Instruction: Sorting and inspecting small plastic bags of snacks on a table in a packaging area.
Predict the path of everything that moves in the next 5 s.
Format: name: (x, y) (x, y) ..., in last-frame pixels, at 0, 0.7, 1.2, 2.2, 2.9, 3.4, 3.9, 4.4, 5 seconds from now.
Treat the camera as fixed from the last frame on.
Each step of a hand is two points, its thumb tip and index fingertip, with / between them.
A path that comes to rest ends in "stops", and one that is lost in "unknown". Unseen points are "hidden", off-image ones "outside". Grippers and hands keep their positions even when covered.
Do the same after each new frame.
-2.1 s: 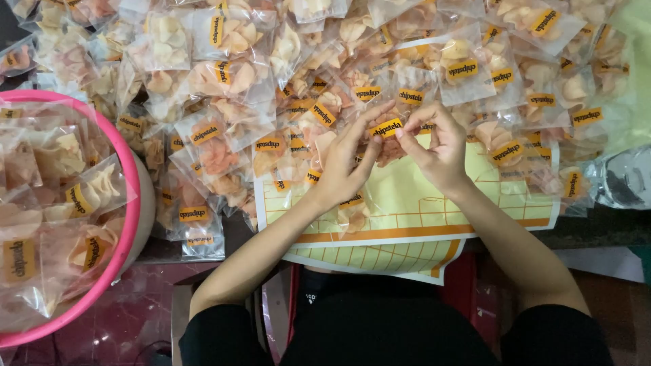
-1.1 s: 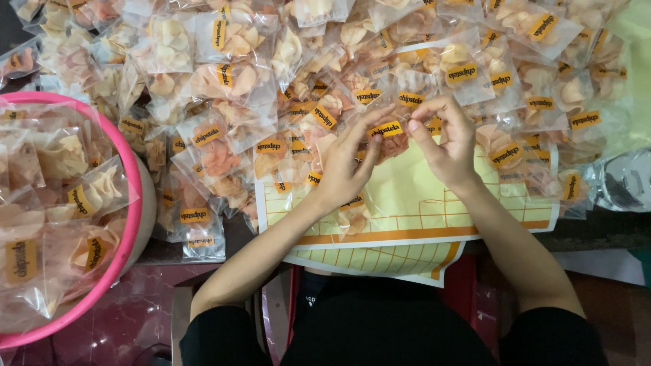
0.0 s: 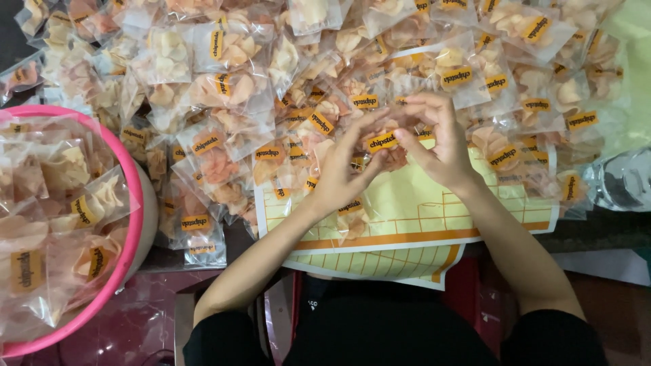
left hand: (387, 151)/(388, 107) (387, 150)/(391, 113) (374, 139)/(388, 114) (375, 148)/(393, 110) (377, 171)/(391, 120) (373, 151)/(383, 117) (380, 154)/(388, 123) (381, 150)/(388, 120) (383, 144)/(397, 127)
right hand: (399, 130)/(411, 98) (397, 135)/(398, 112) (392, 141)/(396, 116) (405, 126)/(401, 108) (386, 143)/(390, 111) (387, 140)/(385, 112) (398, 137)/(385, 112) (392, 143)/(387, 117) (396, 138)/(387, 117)

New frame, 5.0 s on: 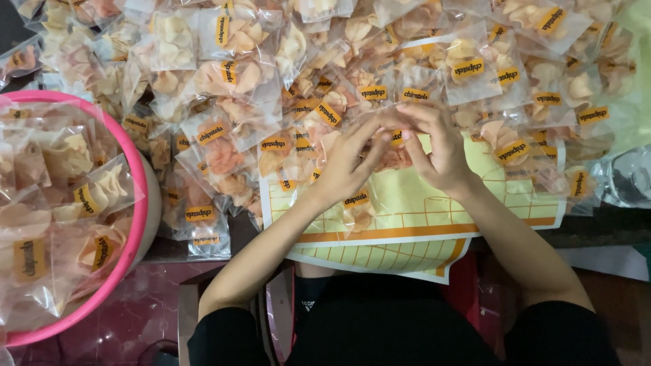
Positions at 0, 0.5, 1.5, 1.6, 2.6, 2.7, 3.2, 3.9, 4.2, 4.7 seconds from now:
left hand: (397, 133)/(412, 116) (393, 141)/(395, 102) (394, 139)/(371, 75) (396, 140)/(376, 79) (386, 134)/(395, 94) (393, 141)/(405, 97) (405, 152)/(411, 114) (388, 130)/(398, 147) (376, 132)/(386, 149) (383, 138)/(399, 124)
right hand: (409, 128)/(401, 106) (402, 129)/(403, 100) (394, 139)/(401, 109) (393, 135)/(397, 108) (395, 140)/(392, 120) (395, 142)/(391, 121) (425, 136)/(411, 115) (395, 148)/(386, 136) (417, 135)/(391, 129) (406, 136)/(395, 114)

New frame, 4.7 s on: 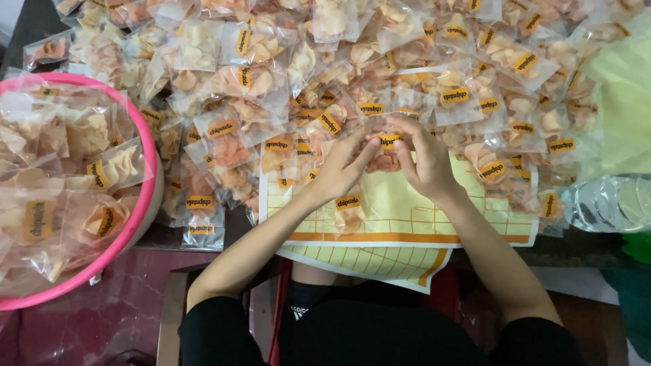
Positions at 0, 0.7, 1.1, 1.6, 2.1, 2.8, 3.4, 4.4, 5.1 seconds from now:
left hand: (378, 139)/(392, 129) (391, 141)/(402, 127) (390, 141)/(396, 136) (394, 153)/(395, 134) (385, 150)/(386, 145) (393, 142)/(395, 134) (380, 148)/(387, 143) (384, 150)/(394, 139) (393, 159)/(398, 137)

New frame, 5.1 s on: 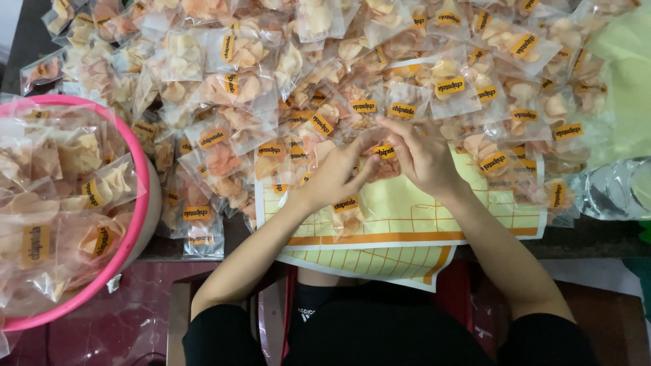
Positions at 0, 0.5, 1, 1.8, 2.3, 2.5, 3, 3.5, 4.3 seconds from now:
left hand: (381, 161)/(386, 138) (376, 164)/(385, 138) (371, 153)/(384, 139) (383, 158)/(385, 141) (367, 146)/(371, 149) (374, 152)/(378, 142) (361, 146)/(375, 139) (378, 154)/(380, 138) (381, 160)/(383, 140)
right hand: (392, 136)/(380, 120) (391, 137)/(381, 118) (384, 144)/(378, 116) (385, 142)/(378, 119) (375, 151)/(403, 92) (383, 154)/(383, 125) (384, 149)/(375, 134) (388, 147)/(378, 132) (388, 151)/(375, 139)

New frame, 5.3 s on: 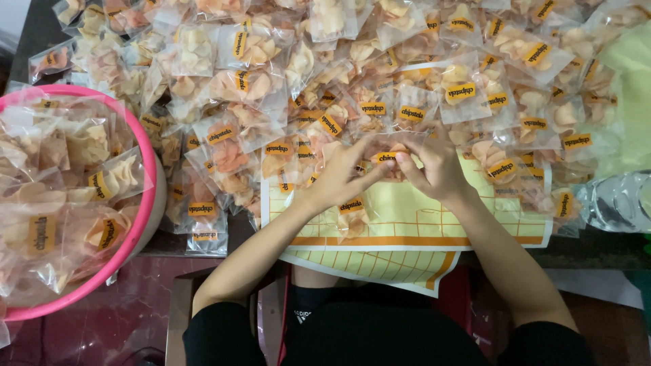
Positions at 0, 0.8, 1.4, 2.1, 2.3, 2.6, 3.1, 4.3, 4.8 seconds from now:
clear snack bag with orange label: (388, 159) (387, 159) (388, 157) (389, 154) (390, 154) (390, 153) (391, 154) (390, 147) (398, 130)
left hand: (392, 168)/(394, 146) (388, 157)/(393, 150) (388, 149)/(388, 154) (389, 158)/(392, 146) (392, 163)/(390, 149) (385, 167)/(385, 150) (386, 157)/(386, 152) (374, 146)/(382, 119) (365, 130)/(357, 103)
right hand: (397, 155)/(391, 140) (391, 164)/(392, 151) (384, 161)/(386, 148) (401, 147)/(395, 145) (402, 146)/(397, 144) (403, 145)/(397, 145) (400, 147)/(399, 148) (390, 146)/(400, 143) (393, 141)/(394, 140)

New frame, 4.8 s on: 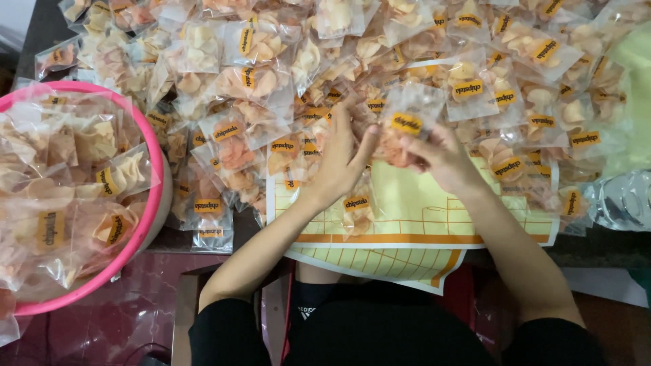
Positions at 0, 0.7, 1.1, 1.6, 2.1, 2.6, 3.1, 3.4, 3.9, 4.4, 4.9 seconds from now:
clear snack bag with orange label: (406, 126) (383, 49) stops
left hand: (373, 126)/(365, 99) (373, 126)/(376, 118) (390, 165)/(390, 158) (370, 154)/(381, 146) (361, 140)/(374, 132) (358, 137)/(369, 121) (364, 143)/(371, 123) (365, 147)/(372, 125) (365, 152)/(373, 132) (366, 155)/(375, 132) (362, 143)/(373, 121)
right hand: (400, 137)/(401, 136) (433, 118)/(456, 70) (409, 128)/(404, 120) (404, 156)/(400, 150) (389, 155)/(385, 151) (387, 157)/(382, 146) (386, 156)/(379, 147) (384, 153)/(379, 146) (382, 152)/(378, 148) (384, 152)/(379, 147) (388, 149)/(384, 143)

